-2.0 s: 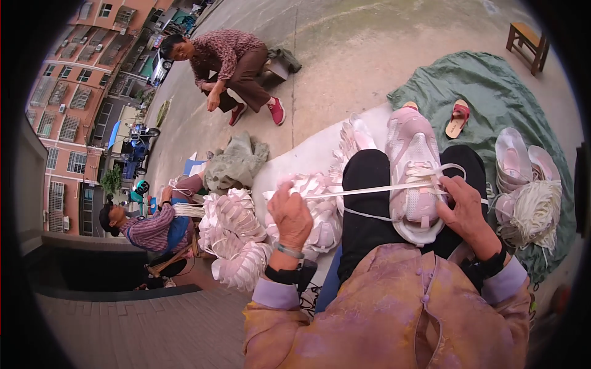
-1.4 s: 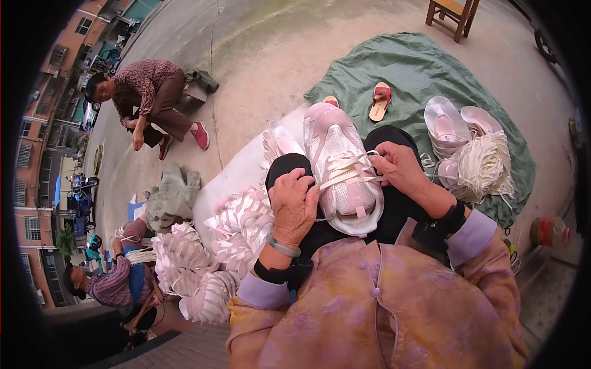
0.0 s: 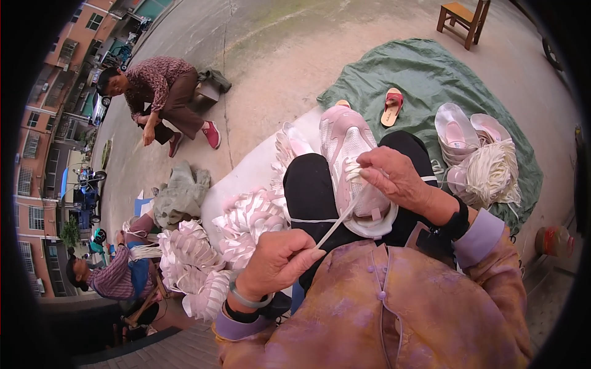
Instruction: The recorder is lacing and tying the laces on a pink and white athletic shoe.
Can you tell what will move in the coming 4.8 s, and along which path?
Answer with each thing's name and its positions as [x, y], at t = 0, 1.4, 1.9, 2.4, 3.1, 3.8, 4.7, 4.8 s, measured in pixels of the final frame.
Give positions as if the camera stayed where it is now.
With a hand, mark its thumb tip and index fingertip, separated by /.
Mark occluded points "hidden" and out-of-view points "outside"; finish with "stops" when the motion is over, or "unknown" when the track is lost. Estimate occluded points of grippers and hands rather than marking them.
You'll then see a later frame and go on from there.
white shoelace: [354, 180] [376, 175] [373, 174] [382, 167] [374, 171] [362, 169] stops
left hand: [321, 252]/[310, 255] [351, 195]/[349, 197] [343, 196]/[342, 197] [348, 184]/[349, 187] [359, 204]/[354, 184] [358, 197]/[358, 186] [350, 200]/[353, 185] [349, 202]/[352, 188]
right hand: [366, 169]/[364, 162] [516, 75]/[512, 65] [519, 101]/[514, 97] [510, 115]/[509, 115] [443, 138]/[442, 139] [384, 190]/[385, 187] [378, 194]/[378, 187] [378, 195]/[377, 188]

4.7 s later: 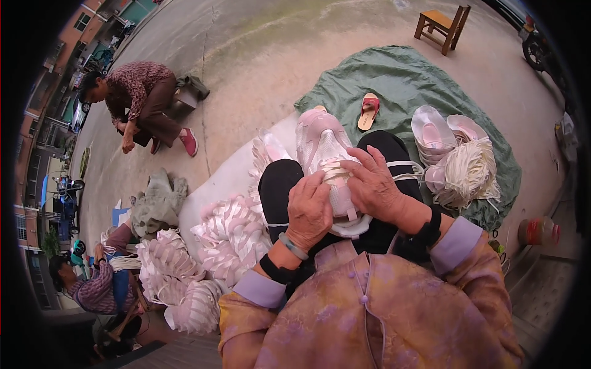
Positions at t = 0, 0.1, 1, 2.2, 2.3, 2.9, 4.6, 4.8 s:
white shoelace: [333, 172] [334, 172] [349, 173] [332, 174] stops
left hand: [325, 200]/[327, 184] [325, 201]/[327, 187] [346, 193]/[345, 178] [329, 204]/[331, 195] [329, 204]/[330, 194] unknown
right hand: [353, 192]/[353, 185] [353, 193]/[352, 186] [373, 167]/[373, 163] [353, 185]/[351, 182] [352, 185]/[350, 182] [346, 186]/[345, 182] stops

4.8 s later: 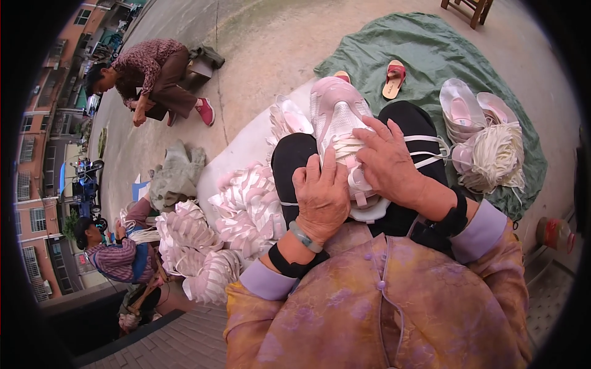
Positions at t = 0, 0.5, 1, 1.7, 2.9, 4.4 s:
pink and white athletic shoe: [345, 148] [346, 147] [347, 144] [350, 146] [354, 141] [357, 143]
white shoelace: [347, 149] [347, 148] [350, 146] [353, 148] [357, 145] [359, 152]
left hand: [341, 182]/[341, 164] [342, 172]/[342, 165] [341, 170]/[344, 160] [347, 174]/[348, 162] [355, 168]/[351, 163] [284, 178]/[282, 179]
right hand: [367, 166]/[363, 159] [365, 166]/[363, 158] [366, 161]/[365, 155] [372, 166]/[369, 159] [370, 165]/[370, 159] [420, 164]/[423, 149]

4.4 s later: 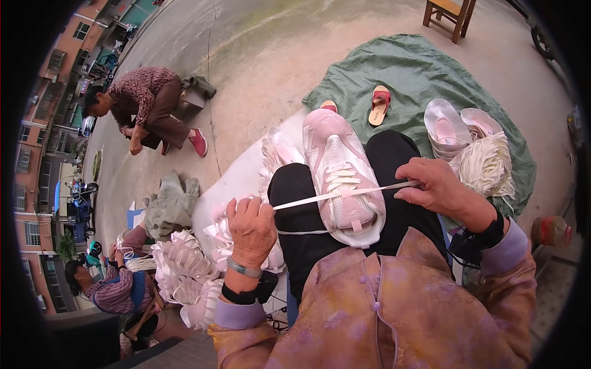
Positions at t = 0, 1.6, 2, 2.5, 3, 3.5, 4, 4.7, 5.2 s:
left hand: [275, 213]/[273, 214] [170, 227]/[172, 229] [306, 214]/[310, 227] [307, 181]/[308, 191] [303, 193]/[309, 198] [316, 201]/[319, 200] [320, 194]/[323, 196] [328, 200]/[316, 199] [344, 213]/[329, 191]
right hand: [402, 192]/[404, 178] [524, 144]/[516, 138] [412, 193]/[411, 204] [374, 177]/[367, 176] [373, 185]/[372, 183] [365, 193]/[368, 189] [375, 192]/[380, 186] [386, 187]/[386, 183] [346, 201]/[348, 197]

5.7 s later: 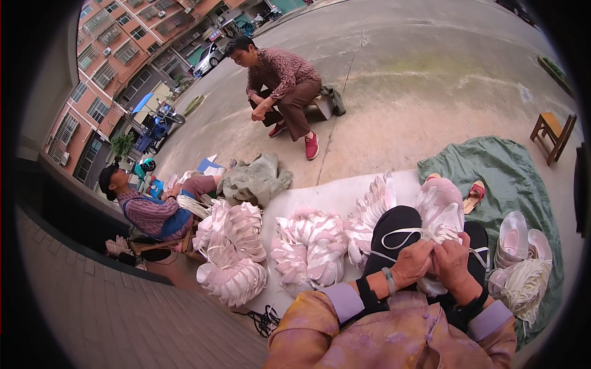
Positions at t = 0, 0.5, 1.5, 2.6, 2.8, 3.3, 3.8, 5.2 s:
white shoelace: [441, 234] [444, 243] [441, 244] [448, 244] [448, 241] [442, 246] [426, 246] [442, 245]
left hand: [428, 256]/[434, 242] [424, 257]/[429, 243] [426, 226]/[425, 242] [440, 258]/[442, 251] [441, 258]/[443, 250] [418, 268]/[419, 268] [298, 271]/[298, 270] [422, 247]/[424, 245]
right hand: [437, 253]/[437, 250] [516, 279]/[518, 278] [467, 275]/[466, 267] [447, 266]/[456, 252] [446, 263]/[452, 255] [447, 269]/[454, 257] [445, 269]/[454, 255] [463, 245]/[462, 247]

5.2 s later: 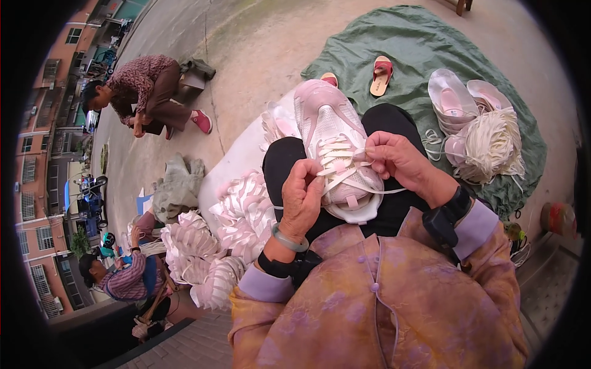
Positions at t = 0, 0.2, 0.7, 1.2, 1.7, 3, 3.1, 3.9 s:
white shoelace: [341, 161] [341, 161] [340, 162] [339, 163] [339, 166] [324, 164] [323, 163] [318, 177]
left hand: [318, 176]/[318, 173] [320, 175]/[318, 171] [314, 168]/[316, 158] [312, 173]/[306, 163] [305, 200]/[301, 188] [377, 259]/[370, 253] [377, 259]/[370, 252] [322, 254]/[316, 251]
right hand: [368, 148]/[369, 150] [367, 151]/[367, 152] [377, 147]/[371, 142] [383, 199]/[392, 183] [426, 172]/[419, 166] [353, 175]/[349, 169] [357, 177]/[353, 171] [334, 166]/[327, 164]

